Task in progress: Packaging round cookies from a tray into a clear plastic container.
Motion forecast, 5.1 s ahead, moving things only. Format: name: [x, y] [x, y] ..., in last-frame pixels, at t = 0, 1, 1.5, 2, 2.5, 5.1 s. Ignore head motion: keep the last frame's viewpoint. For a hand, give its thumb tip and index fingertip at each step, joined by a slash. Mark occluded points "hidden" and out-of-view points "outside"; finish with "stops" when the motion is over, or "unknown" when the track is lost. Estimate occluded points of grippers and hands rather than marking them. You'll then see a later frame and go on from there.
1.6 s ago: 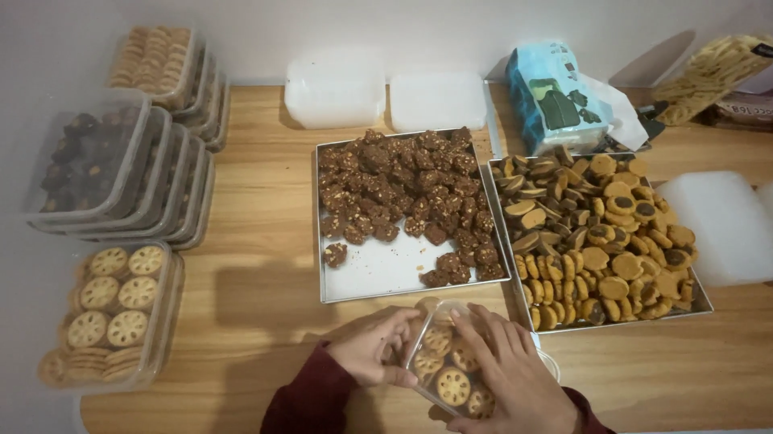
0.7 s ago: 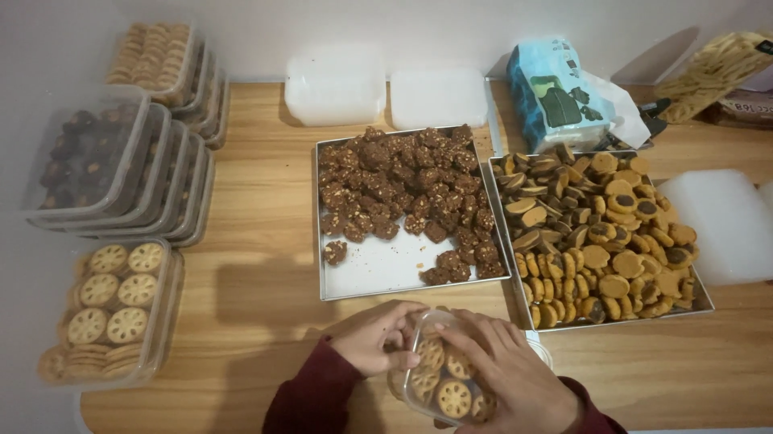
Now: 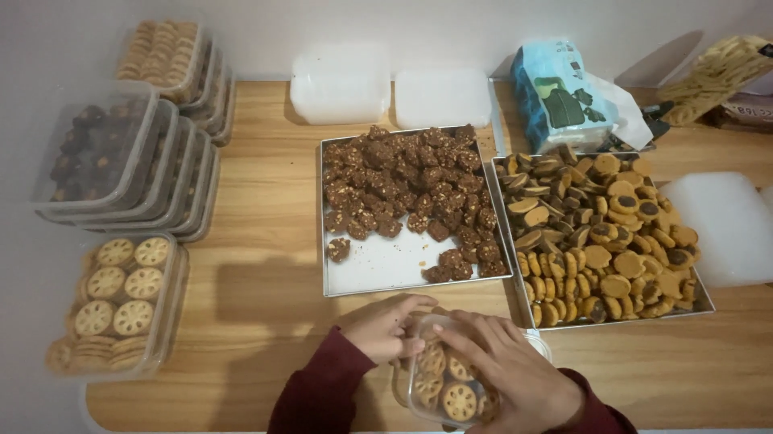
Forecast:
lidded clear container of round cookies: [452, 374] [457, 389] [468, 377] [483, 382] [476, 373] outside
left hand: [423, 345]/[437, 308] [410, 310]/[419, 290] [486, 405]/[443, 319] [482, 419]/[438, 322] [446, 409]/[392, 310] [128, 347]/outside
right hand: outside/[437, 329] outside/[435, 318] [470, 432]/[474, 311] [489, 432]/[486, 311] [506, 392]/[551, 340] unknown

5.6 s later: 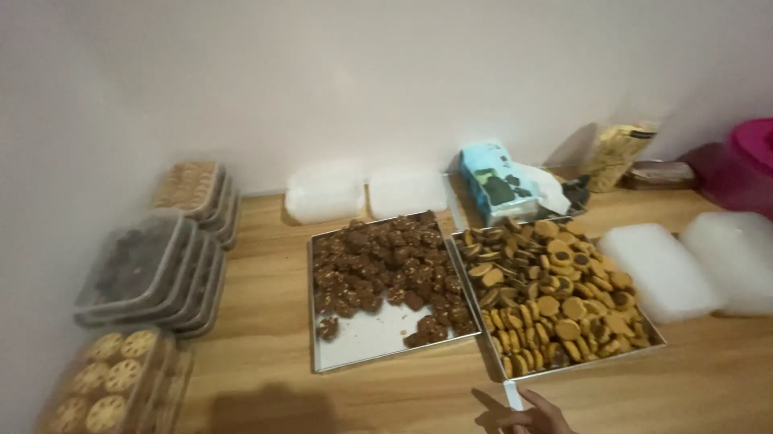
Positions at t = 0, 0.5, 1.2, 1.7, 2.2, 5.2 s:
empty clear plastic container: [736, 259] [736, 259] [736, 259] [736, 259] [736, 259] outside
right hand: [520, 433]/[523, 388] [511, 412]/[511, 379] [495, 417]/[499, 376] unknown

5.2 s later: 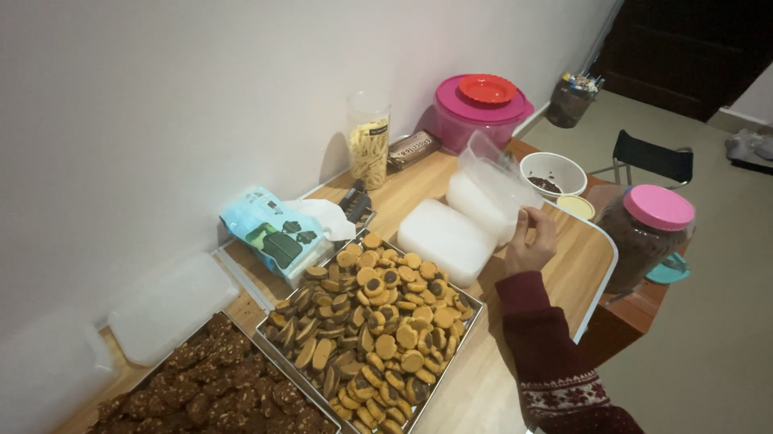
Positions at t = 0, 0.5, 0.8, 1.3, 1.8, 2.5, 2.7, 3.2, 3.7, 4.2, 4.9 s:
empty clear plastic container: [499, 183] [461, 209] [340, 309] outside outside outside outside outside outside outside outside
right hand: [525, 212]/[524, 211] [466, 244]/[468, 240] [408, 344]/[402, 329] outside outside outside/[364, 378] outside/[360, 371] [370, 433]/[356, 373] outside/[363, 386] outside/[368, 433] outside

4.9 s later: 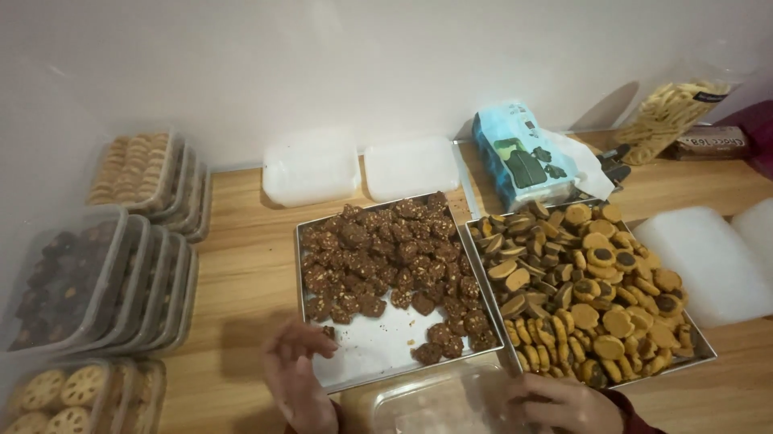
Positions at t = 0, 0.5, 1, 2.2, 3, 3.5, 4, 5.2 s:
empty clear plastic container: [444, 407] [437, 406] [440, 406] [434, 407] [425, 396] stops
left hand: [303, 360]/[294, 324] [309, 359]/[300, 327] [310, 358]/[303, 328] [343, 357]/[344, 340] [334, 331]/[341, 320] [337, 322]/[336, 315] [348, 313]/[326, 299] [341, 318]/[341, 305]
right hand: [523, 417]/[517, 423] [520, 418]/[520, 424] [520, 421]/[520, 424] [510, 418]/[509, 424] [505, 406]/[499, 415] [507, 384]/[485, 366] [489, 323]/[477, 299] [473, 318]/[466, 303]

